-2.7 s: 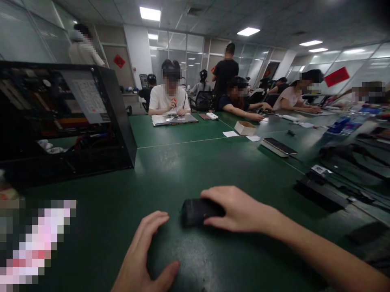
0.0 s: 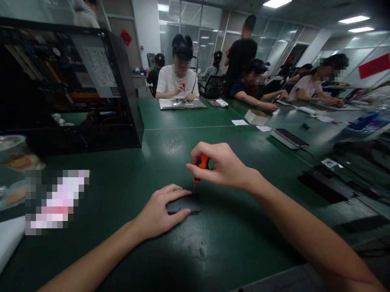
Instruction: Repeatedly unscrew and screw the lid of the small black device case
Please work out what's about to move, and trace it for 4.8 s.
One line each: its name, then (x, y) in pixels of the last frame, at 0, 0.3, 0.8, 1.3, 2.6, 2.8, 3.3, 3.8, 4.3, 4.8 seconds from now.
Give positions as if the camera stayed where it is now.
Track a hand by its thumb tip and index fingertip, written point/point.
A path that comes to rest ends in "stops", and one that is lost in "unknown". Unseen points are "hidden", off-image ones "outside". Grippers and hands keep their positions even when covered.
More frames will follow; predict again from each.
orange and black screwdriver: (200, 169) (200, 170) (203, 173) (193, 186) (193, 191) (194, 189) (192, 193) (189, 193) (192, 202) (203, 219)
black device case with green circuit board: (184, 207) (184, 208) (184, 207) (183, 207) (181, 208) (182, 208) (180, 209) (176, 210) (174, 213) (187, 223)
flat black case lid: (184, 203) (184, 203) (183, 203) (183, 203) (181, 204) (181, 204) (180, 205) (175, 206) (172, 209) (186, 219)
left hand: (189, 210)/(193, 195) (189, 211)/(193, 195) (186, 214)/(188, 196) (186, 214)/(187, 198) (184, 212)/(187, 197) (185, 214)/(187, 198) (184, 214)/(186, 199) (182, 215)/(185, 198) (181, 216)/(186, 204) (194, 226)/(196, 213)
right hand: (188, 168)/(195, 167) (188, 171)/(193, 168) (198, 172)/(194, 170) (191, 184)/(187, 185) (190, 187)/(186, 189) (192, 184)/(188, 186) (190, 190)/(185, 191) (187, 192)/(181, 192) (190, 215)/(179, 206) (211, 225)/(207, 219)

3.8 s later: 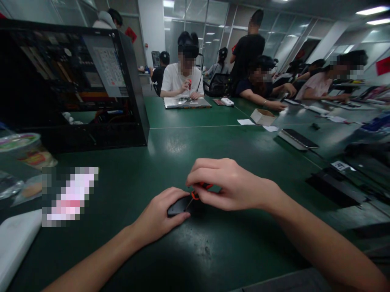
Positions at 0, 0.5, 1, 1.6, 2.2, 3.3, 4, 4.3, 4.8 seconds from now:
orange and black screwdriver: (197, 193) (202, 204) (213, 222) (245, 213) (245, 215) (240, 213) (233, 216) (227, 211) (223, 206)
black device case with green circuit board: (183, 208) (181, 213) (195, 227) (195, 226) (195, 226) (196, 223) (194, 222) (196, 230) (196, 227)
flat black case lid: (182, 204) (179, 207) (192, 217) (192, 215) (193, 214) (193, 212) (192, 210) (193, 212) (193, 208)
left hand: (189, 213)/(192, 197) (187, 214)/(192, 203) (201, 225)/(202, 212) (202, 226)/(203, 209) (203, 227)/(203, 210) (204, 227)/(201, 207) (204, 222)/(201, 204) (198, 223)/(198, 202) (196, 221)/(196, 202)
right hand: (196, 191)/(190, 191) (199, 214)/(188, 205) (219, 224)/(214, 218) (249, 219)/(233, 215) (248, 221)/(234, 217) (237, 221)/(229, 211) (231, 221)/(222, 213) (223, 213)/(214, 205) (220, 212)/(213, 202)

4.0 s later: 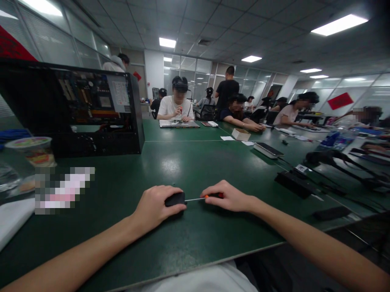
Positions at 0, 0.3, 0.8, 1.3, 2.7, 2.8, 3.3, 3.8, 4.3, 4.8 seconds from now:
orange and black screwdriver: (207, 197) (203, 195) (200, 192) (203, 186) stops
black device case with green circuit board: (174, 202) (175, 206) (175, 204) (175, 204) (265, 153) (267, 157) (265, 165) stops
flat black case lid: (174, 198) (175, 197) (175, 194) (167, 174) (171, 199) (173, 200) (177, 204) (178, 201) (196, 167) (268, 156)
left hand: (184, 207)/(183, 194) (178, 206)/(180, 191) (177, 203)/(178, 191) (165, 179)/(167, 184) (170, 190)/(169, 194) (171, 192)/(170, 196) (175, 198)/(175, 199) (172, 195)/(172, 194) (169, 189)/(173, 183) (170, 191)/(175, 194)
right hand: (205, 201)/(200, 200) (199, 197)/(194, 194) (198, 197)/(193, 192) (202, 189)/(198, 185) (263, 152)/(269, 149) (267, 155)/(273, 155) (225, 145)/(222, 146) (176, 192)/(175, 209) (199, 170)/(194, 164) (269, 157)/(273, 157)

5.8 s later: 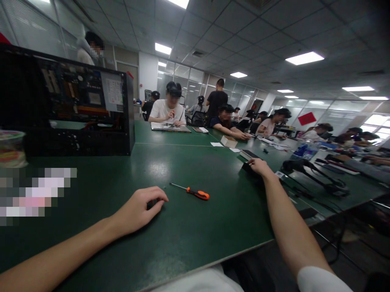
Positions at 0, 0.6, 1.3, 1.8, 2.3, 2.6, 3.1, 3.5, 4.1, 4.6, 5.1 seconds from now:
orange and black screwdriver: (193, 192) (193, 192) (193, 192) (189, 190) (196, 179) (194, 178) (186, 172) (187, 170) (184, 171) (184, 170) (183, 174)
small black device case: (273, 188) (273, 188) (231, 171) (168, 202) (169, 204) stops
left hand: (164, 201)/(168, 205) (163, 204)/(168, 208) (165, 201)/(169, 183) (167, 206)/(170, 193) (164, 207)/(171, 196) (166, 208)/(174, 197) (178, 212)/(179, 200) stops
right hand: (245, 165)/(248, 163) (268, 164)/(270, 165) (228, 180)/(242, 179) (186, 201)/(189, 188) (200, 182)/(195, 180) (197, 178)/(193, 183) (189, 169)/(184, 175) (191, 169)/(185, 173) (182, 172)/(182, 175) (181, 171)/(184, 172) (183, 178)/(181, 181)

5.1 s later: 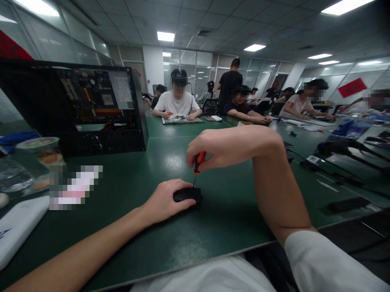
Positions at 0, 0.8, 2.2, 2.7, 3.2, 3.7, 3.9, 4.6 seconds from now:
orange and black screwdriver: (197, 165) (197, 162) (186, 171) (181, 174) (186, 174) (186, 178) (186, 177) (195, 181)
left hand: (195, 203)/(195, 191) (193, 203)/(194, 190) (191, 203)/(191, 191) (190, 203)/(190, 190) (186, 204)/(185, 192) (186, 204)/(185, 192) (186, 204)/(186, 192) (190, 205)/(191, 191)
right hand: (198, 169)/(196, 173) (196, 163)/(192, 169) (187, 170)/(185, 177) (177, 173)/(174, 181) (191, 173)/(179, 177) (184, 180)/(174, 185) (185, 171)/(176, 178) (198, 181)/(203, 182)

